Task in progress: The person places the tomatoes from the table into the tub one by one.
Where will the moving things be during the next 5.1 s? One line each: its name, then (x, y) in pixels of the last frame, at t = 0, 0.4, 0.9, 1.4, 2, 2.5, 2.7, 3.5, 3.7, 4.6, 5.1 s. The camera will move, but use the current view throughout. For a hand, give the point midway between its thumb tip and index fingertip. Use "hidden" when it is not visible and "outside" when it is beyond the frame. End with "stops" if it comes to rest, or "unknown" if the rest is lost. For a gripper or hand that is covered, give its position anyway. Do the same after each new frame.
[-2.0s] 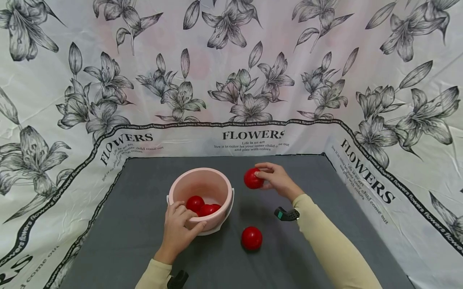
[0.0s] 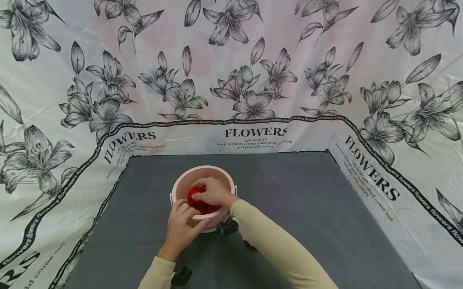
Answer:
red tomato: (247, 242) (247, 242) (247, 242) (247, 242) (247, 242) (247, 242) (247, 242) (252, 237) (253, 236) (267, 176) (229, 174)
right hand: (197, 192) (196, 195) (204, 186) (251, 170) (278, 187) (269, 206) (262, 215) (254, 227) (256, 225) (271, 167) (233, 165)

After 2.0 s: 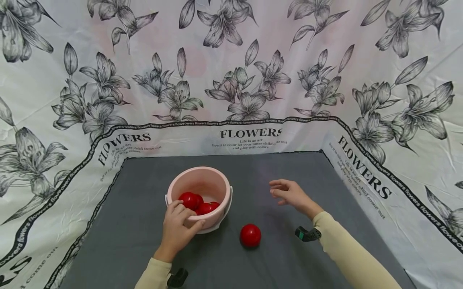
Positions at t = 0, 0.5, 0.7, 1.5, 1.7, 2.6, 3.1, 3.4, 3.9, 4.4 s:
red tomato: (250, 235) (250, 235) (250, 235) (247, 236) (248, 235) (261, 176) (224, 174) (206, 184) (198, 196) (193, 201)
right hand: (273, 187) (264, 206) (257, 215) (250, 227) (252, 225) (266, 167) (228, 165) (210, 176) (200, 189) (192, 197)

